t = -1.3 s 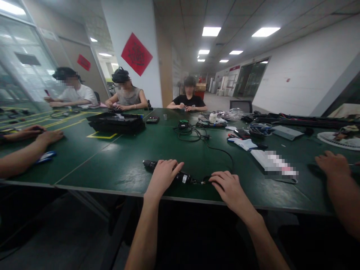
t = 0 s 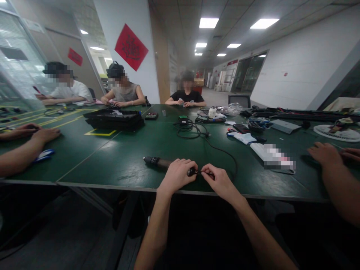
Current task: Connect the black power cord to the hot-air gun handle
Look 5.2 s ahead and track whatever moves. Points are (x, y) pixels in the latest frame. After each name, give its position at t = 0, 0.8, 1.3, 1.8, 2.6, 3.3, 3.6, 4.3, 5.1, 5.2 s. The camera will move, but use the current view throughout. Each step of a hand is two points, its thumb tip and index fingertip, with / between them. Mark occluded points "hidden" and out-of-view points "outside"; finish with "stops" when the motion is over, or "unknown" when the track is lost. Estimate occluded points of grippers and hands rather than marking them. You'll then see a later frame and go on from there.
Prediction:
left hand: (196, 174)/(197, 170) (197, 173)/(198, 170) (198, 172)/(198, 170) (198, 172)/(199, 170) (205, 176)/(208, 175) unknown

